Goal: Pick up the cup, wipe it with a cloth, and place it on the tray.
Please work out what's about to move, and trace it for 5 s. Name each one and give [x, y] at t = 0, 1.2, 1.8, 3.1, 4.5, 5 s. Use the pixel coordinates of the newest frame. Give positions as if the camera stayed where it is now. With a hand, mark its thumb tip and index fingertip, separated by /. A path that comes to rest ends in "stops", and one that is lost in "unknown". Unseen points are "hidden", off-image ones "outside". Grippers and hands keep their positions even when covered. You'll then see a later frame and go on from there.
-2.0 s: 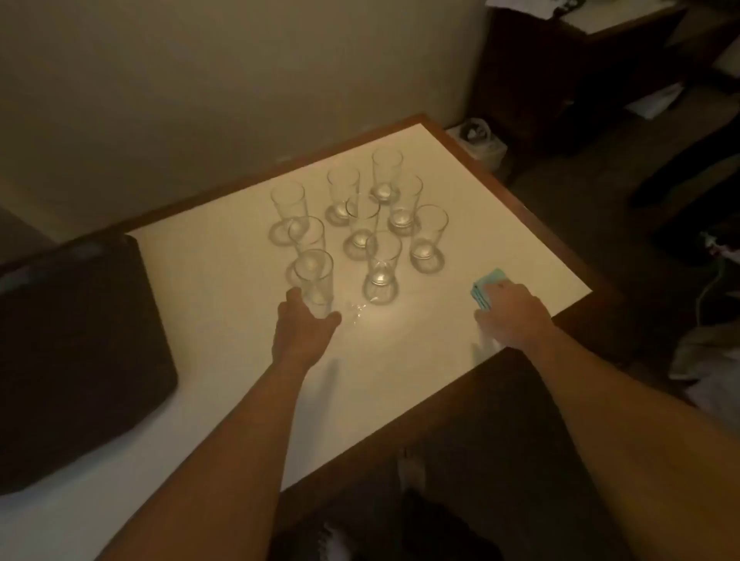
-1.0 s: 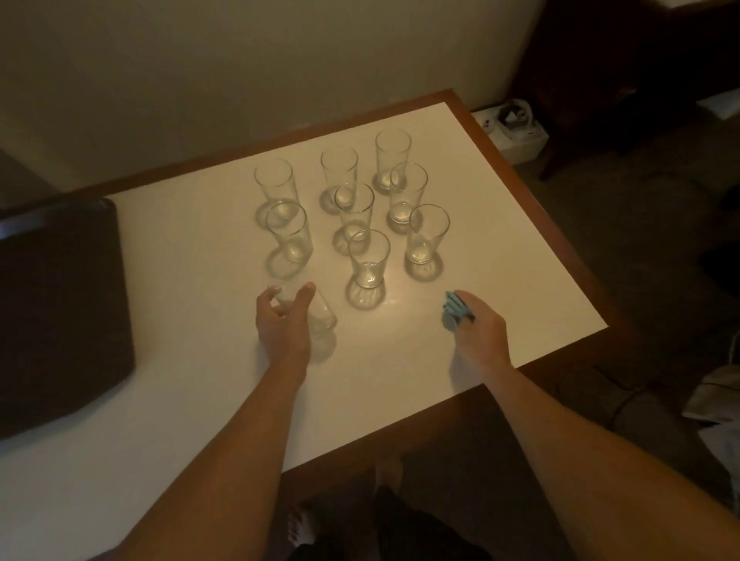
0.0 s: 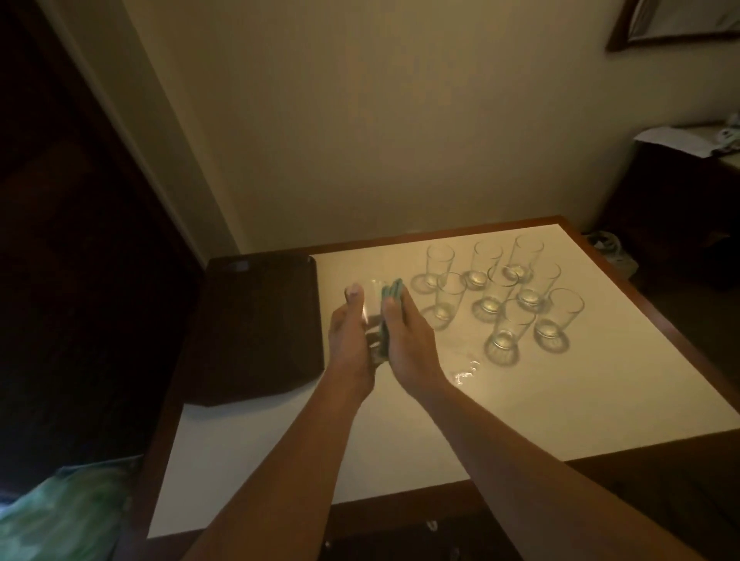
teal cleaning cloth: [391, 310] [443, 257] [425, 257] [417, 240] [388, 335] [396, 335]
clear drinking glass: [371, 320] [429, 287] [401, 268] [403, 265] [352, 301] [345, 365]
left hand: [359, 289]/[371, 301] [422, 247]/[421, 266] [394, 239]/[393, 259] [417, 212]/[396, 240] [371, 277]/[329, 286] [371, 367]/[334, 352]
right hand: [388, 299]/[384, 292] [445, 248]/[435, 236] [424, 255]/[421, 232] [423, 228]/[404, 230] [396, 324]/[376, 325] [391, 310]/[387, 323]

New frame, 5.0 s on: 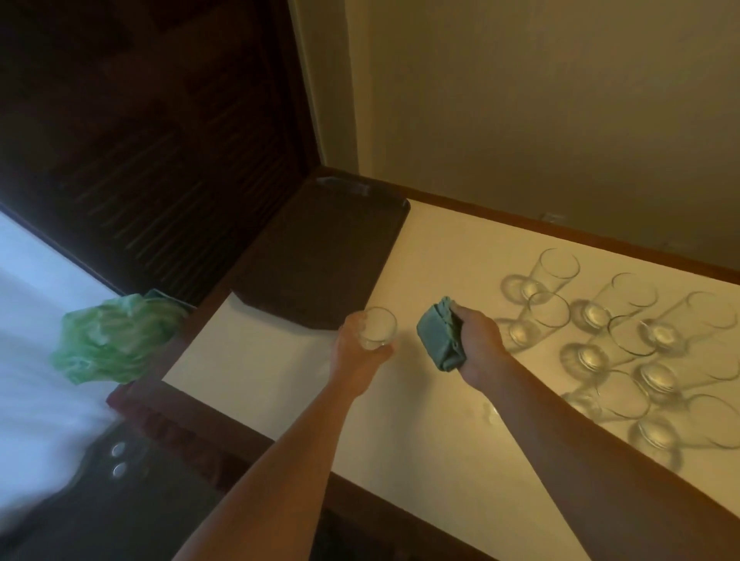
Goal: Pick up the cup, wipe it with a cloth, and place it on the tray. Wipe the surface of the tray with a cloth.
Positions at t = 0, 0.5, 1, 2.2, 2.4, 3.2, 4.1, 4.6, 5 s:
teal cleaning cloth: [441, 334] [320, 244] [239, 283] [322, 303] [325, 299] [346, 270] [333, 229] [289, 236] [261, 258]
left hand: [397, 352]/[369, 316] [295, 324]/[297, 308] [238, 272]/[235, 274] [235, 270]/[231, 266] [275, 279]/[262, 257] [281, 288]/[252, 260] [281, 285]/[254, 265] [280, 283]/[239, 249] [273, 299]/[236, 245]
right hand: [448, 305]/[438, 316] [317, 232]/[316, 232] [241, 302]/[234, 277] [286, 302]/[321, 304] [283, 294]/[328, 293] [308, 264]/[352, 263] [326, 245]/[328, 224] [292, 246]/[289, 232] [265, 273]/[252, 267]

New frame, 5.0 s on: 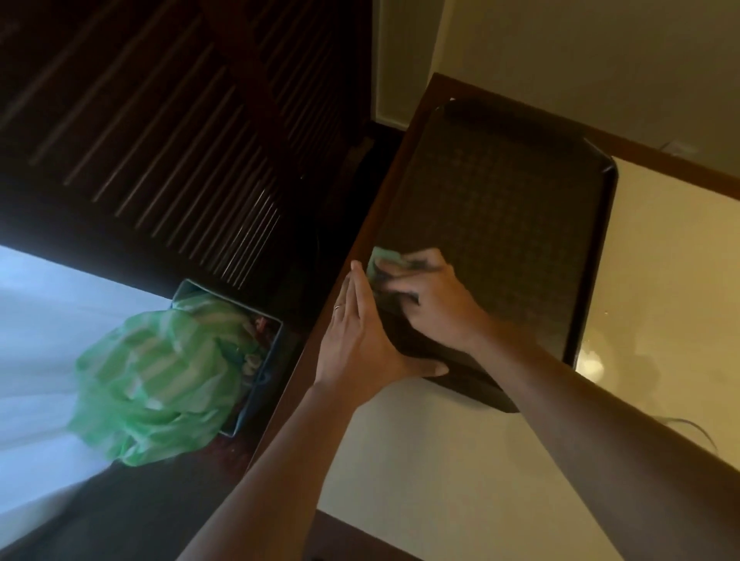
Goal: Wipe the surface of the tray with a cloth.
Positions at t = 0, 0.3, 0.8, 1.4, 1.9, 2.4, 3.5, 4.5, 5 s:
teal cleaning cloth: [390, 270] [433, 304] [524, 249] [473, 138] [428, 127] [566, 164] [424, 170] [423, 319] [532, 338]
left hand: [447, 368]/[359, 257] [447, 366]/[380, 259] [453, 364]/[411, 266] [437, 319]/[440, 248] [434, 323]/[438, 250] [437, 324]/[442, 250] [429, 323]/[441, 250] [447, 362]/[363, 270] [435, 332]/[386, 265]
right hand: [400, 297]/[376, 284] [446, 326]/[424, 308] [523, 270]/[524, 233] [459, 170]/[465, 126] [424, 147]/[421, 116] [551, 175]/[577, 154] [414, 188]/[401, 178] [443, 312]/[410, 301] [563, 312]/[542, 283]

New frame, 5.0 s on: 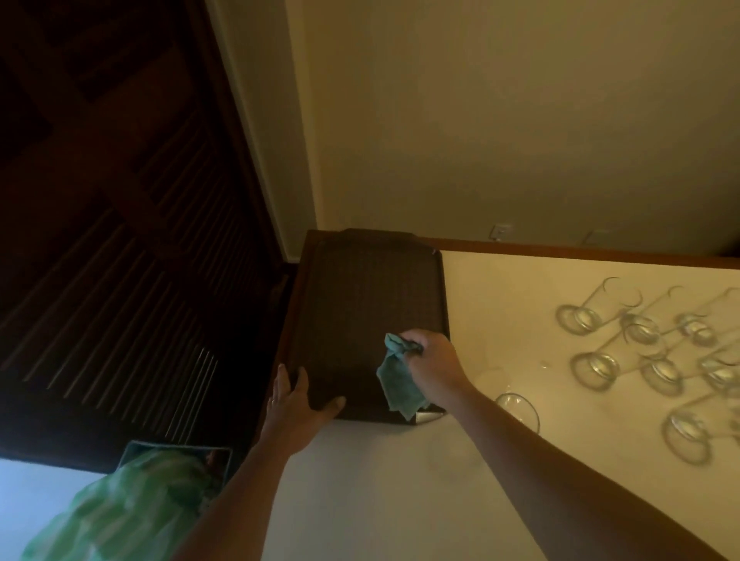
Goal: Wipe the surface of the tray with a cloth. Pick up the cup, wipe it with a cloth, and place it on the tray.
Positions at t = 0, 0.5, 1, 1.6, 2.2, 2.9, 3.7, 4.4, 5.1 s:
teal cleaning cloth: [401, 375] [472, 329] [601, 460] [540, 417] [474, 320] [464, 297] [467, 300] [625, 410] [655, 302]
clear drinking glass: [509, 416] [509, 416] [504, 427] [491, 410] [374, 306] [332, 234] [339, 239] stops
clear drinking glass: [624, 353] [624, 353] [624, 353] [624, 353] [624, 353] [624, 353] [624, 353] [626, 350] [594, 340]
left hand: [344, 397]/[300, 362] [367, 398]/[327, 362] [517, 473]/[476, 412] [509, 415]/[478, 401] [389, 294]/[367, 303] [351, 255]/[341, 234] [406, 251]/[393, 231] [652, 372]/[620, 331] [630, 298]/[622, 312]
right hand: [410, 351]/[394, 337] [484, 309]/[467, 296] [605, 440]/[586, 426] [540, 452]/[528, 407] [464, 346]/[461, 310] [450, 323]/[456, 288] [463, 330]/[458, 298] [626, 420]/[619, 390] [666, 307]/[652, 280]

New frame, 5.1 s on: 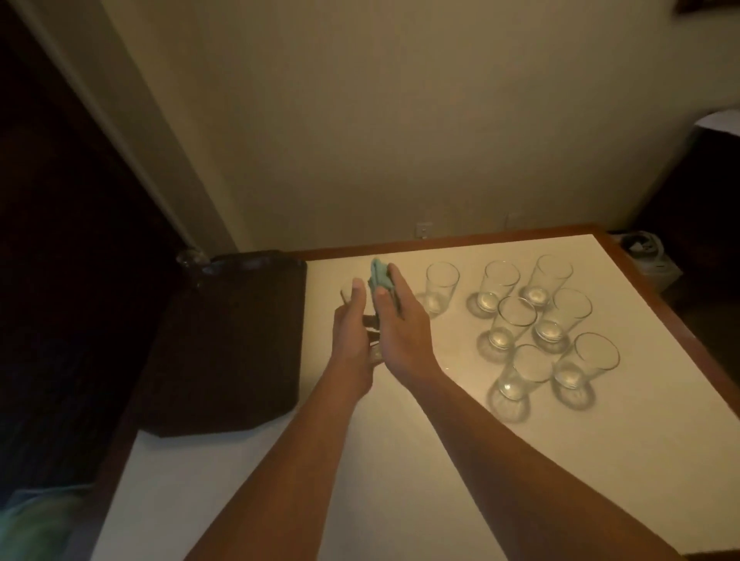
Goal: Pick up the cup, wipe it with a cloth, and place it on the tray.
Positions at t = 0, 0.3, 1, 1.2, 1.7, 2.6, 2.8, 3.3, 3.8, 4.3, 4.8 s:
teal cleaning cloth: [382, 283] [367, 281] [364, 267] [361, 284] [379, 266] [381, 271] [370, 284] [376, 279] [357, 294] [364, 324] [298, 341]
clear drinking glass: [363, 324] [353, 313] [344, 289] [337, 273] [359, 278] [358, 286] [345, 288] [357, 295] [336, 284] [330, 294] [250, 309]
left hand: [360, 284]/[381, 296] [336, 275]/[356, 291] [326, 248]/[346, 257] [349, 235]/[323, 252] [348, 247]/[354, 258] [363, 241]/[333, 253] [331, 253]/[326, 265] [349, 252]/[347, 266] [348, 253]/[318, 268] [333, 268]/[322, 276] [253, 292]/[245, 297]
right hand: [380, 286]/[386, 264] [372, 263]/[372, 245] [367, 262]/[368, 232] [361, 283]/[363, 254] [385, 265]/[386, 235] [389, 257]/[380, 238] [375, 274]/[371, 250] [382, 261]/[381, 240] [356, 294]/[358, 267] [379, 296]/[357, 299] [306, 321]/[295, 327]

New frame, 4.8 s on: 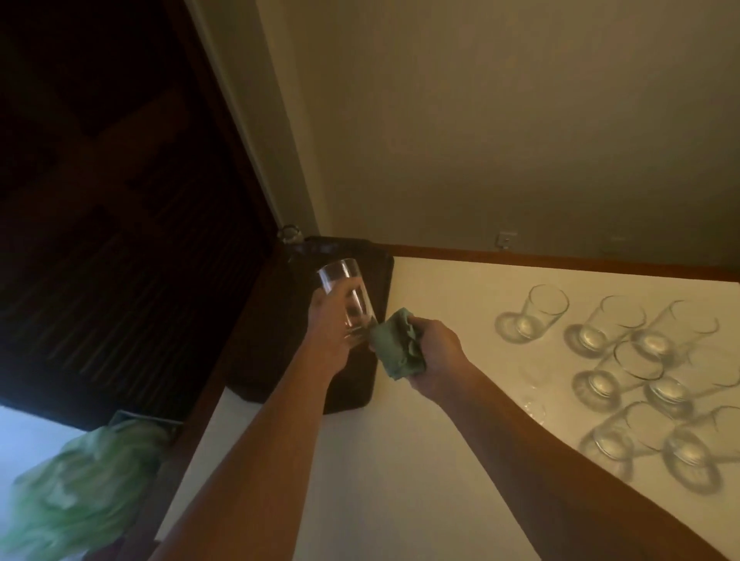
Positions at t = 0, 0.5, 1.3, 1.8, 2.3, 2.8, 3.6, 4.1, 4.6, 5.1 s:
teal cleaning cloth: [397, 344] [366, 307] [388, 319] [508, 376] [558, 385] [482, 304] [439, 354] [510, 363] [570, 352] [584, 369]
clear drinking glass: [348, 298] [334, 253] [332, 237] [330, 246] stops
clear drinking glass: [540, 312] [540, 312] [540, 312] [540, 312] [527, 304] [457, 301] [420, 331] [471, 352] [523, 362] [531, 336]
left hand: [360, 285]/[348, 287] [331, 263]/[327, 243] [339, 254]/[344, 229] [523, 326]/[512, 302] [545, 292]/[518, 287] [474, 261]/[467, 283] [443, 290]/[432, 310] [467, 309]/[473, 315] [553, 319]/[522, 322] [578, 294]/[516, 292]
right hand: [408, 325]/[396, 329] [375, 287]/[367, 295] [399, 301]/[388, 306] [522, 358]/[507, 361] [574, 367]/[557, 367] [489, 309]/[495, 277] [442, 360]/[460, 322] [523, 365]/[535, 322] [608, 343]/[593, 305] [600, 378]/[596, 325]

